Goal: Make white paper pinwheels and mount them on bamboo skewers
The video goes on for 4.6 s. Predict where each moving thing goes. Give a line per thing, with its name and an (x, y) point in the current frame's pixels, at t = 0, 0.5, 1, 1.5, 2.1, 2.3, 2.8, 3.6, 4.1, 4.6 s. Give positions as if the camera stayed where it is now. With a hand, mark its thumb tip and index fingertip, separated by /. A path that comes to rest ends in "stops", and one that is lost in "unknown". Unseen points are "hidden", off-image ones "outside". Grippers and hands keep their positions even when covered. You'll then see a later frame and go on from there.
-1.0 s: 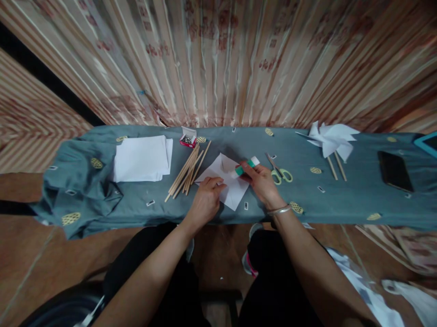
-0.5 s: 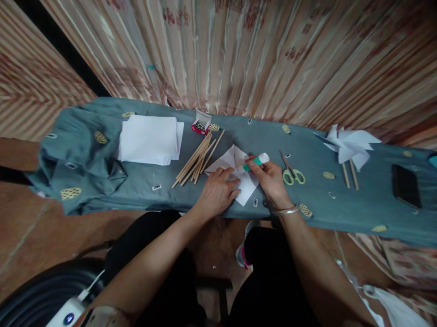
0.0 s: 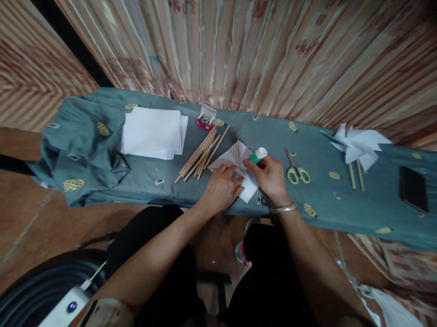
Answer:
right hand: (244, 161)/(249, 164) (242, 160)/(247, 163) (240, 159)/(244, 163) (238, 162)/(242, 165) (238, 165)/(243, 167) (240, 167)/(243, 167) (243, 171)/(243, 167) (245, 168)/(246, 165) (243, 166)/(244, 163) (240, 166)/(241, 163)

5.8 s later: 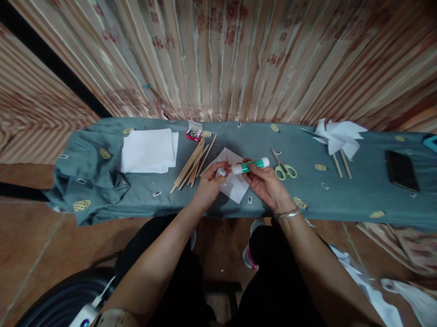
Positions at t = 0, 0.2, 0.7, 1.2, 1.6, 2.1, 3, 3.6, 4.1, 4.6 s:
green and white glue stick: (250, 166) (250, 167) (245, 169) (240, 172) (222, 170) (180, 165) (176, 165) stops
white glue stick cap: (221, 172) (224, 174) (227, 176) (225, 177) (209, 175) (192, 174) (166, 171) stops
slit white paper square (pinwheel): (229, 176) (229, 176) (229, 176) (229, 176) (229, 176) (229, 176) (230, 166) (229, 165) (229, 162) (229, 160)
left hand: (224, 179)/(230, 165) (226, 183)/(232, 164) (226, 185)/(235, 164) (229, 182)/(235, 166) (216, 176)/(218, 165) (179, 172)/(176, 160) (228, 192)/(230, 184) (227, 188)/(231, 187) (226, 181)/(227, 184) (225, 179)/(225, 183)
right hand: (249, 165)/(244, 164) (248, 168)/(246, 164) (243, 171)/(243, 167) (236, 174)/(237, 172) (230, 176)/(230, 172) (246, 192)/(239, 185) (240, 196)/(235, 183) (242, 193)/(236, 181) (237, 183)/(233, 176) (237, 187)/(229, 179)

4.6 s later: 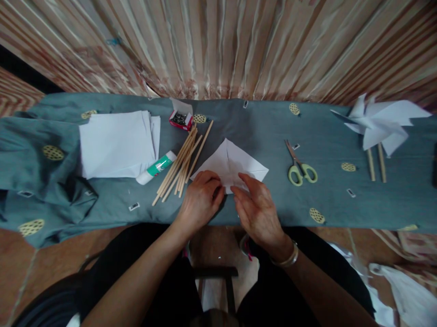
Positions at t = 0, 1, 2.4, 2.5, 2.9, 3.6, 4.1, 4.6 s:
slit white paper square (pinwheel): (229, 171) (229, 171) (231, 175) (231, 175) (239, 183) (236, 187) (232, 182) (231, 180)
left hand: (223, 187)/(223, 190) (222, 187)/(222, 191) (226, 192)/(225, 189) (225, 194)/(225, 188) (224, 192)/(231, 185) (242, 218)/(243, 213) (233, 214)/(234, 213) (232, 216)/(237, 206)
right hand: (238, 199)/(228, 188) (236, 193)/(228, 182) (256, 174)/(251, 158) (257, 173)/(255, 159) (267, 184)/(266, 171) (272, 188)/(265, 179) (248, 205)/(245, 202) (242, 195)/(241, 197)

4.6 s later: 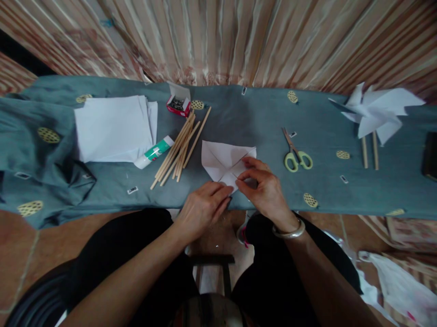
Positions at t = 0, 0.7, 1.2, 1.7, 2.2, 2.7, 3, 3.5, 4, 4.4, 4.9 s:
slit white paper square (pinwheel): (227, 165) (227, 165) (227, 165) (227, 165) (228, 165) (229, 166) (229, 165) (233, 169) (237, 170) (237, 170) (233, 172)
left hand: (228, 199)/(233, 190) (227, 199)/(232, 191) (228, 198)/(233, 193) (227, 198)/(232, 192) (227, 198)/(232, 192) (228, 199)/(232, 193) (227, 198)/(231, 193) (221, 194)/(227, 188) (236, 195)/(237, 186) (236, 198)/(236, 197) (226, 200)/(225, 201)
right hand: (238, 180)/(237, 182) (238, 179)/(236, 182) (237, 179)/(236, 182) (236, 180)/(234, 182) (237, 181)/(224, 177) (233, 185)/(221, 176) (240, 183)/(225, 173) (257, 158)/(250, 151) (267, 179)/(265, 171) (271, 180)/(257, 175) (266, 188)/(250, 186)

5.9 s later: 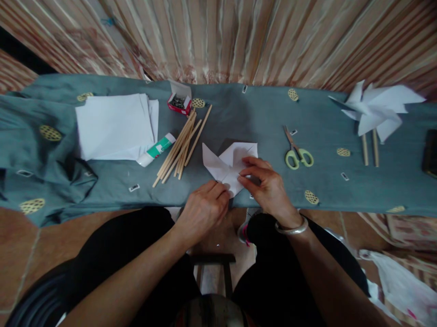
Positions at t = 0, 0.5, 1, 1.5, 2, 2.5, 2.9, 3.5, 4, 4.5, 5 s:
right hand: (240, 177)/(238, 177) (238, 174)/(236, 176) (237, 173)/(235, 175) (243, 185)/(241, 180) (248, 187)/(246, 190) (248, 190)/(246, 190) (247, 187)/(251, 192) (241, 182)/(243, 185) (241, 182)/(243, 184) (241, 182)/(242, 184) (243, 183)/(237, 179)

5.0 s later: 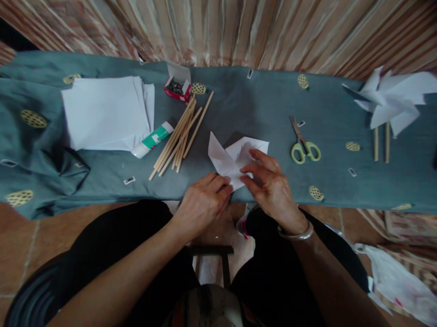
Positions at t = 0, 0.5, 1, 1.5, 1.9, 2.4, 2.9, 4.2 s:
slit white paper square (pinwheel): (236, 163) (236, 162) (236, 162) (236, 162) (237, 164) (240, 164) (244, 173) (240, 168)
left hand: (230, 194)/(230, 192) (230, 195)/(229, 192) (228, 194)/(227, 193) (227, 192)/(226, 192) (220, 189)/(222, 187) (217, 183)/(221, 181) (245, 199)/(246, 187) (242, 202)/(241, 199)
right hand: (245, 177)/(239, 173) (245, 179)/(230, 168) (241, 183)/(229, 168) (261, 154)/(254, 136) (269, 154)/(268, 133) (265, 151)/(264, 126) (272, 177)/(271, 163) (255, 182)/(254, 182)

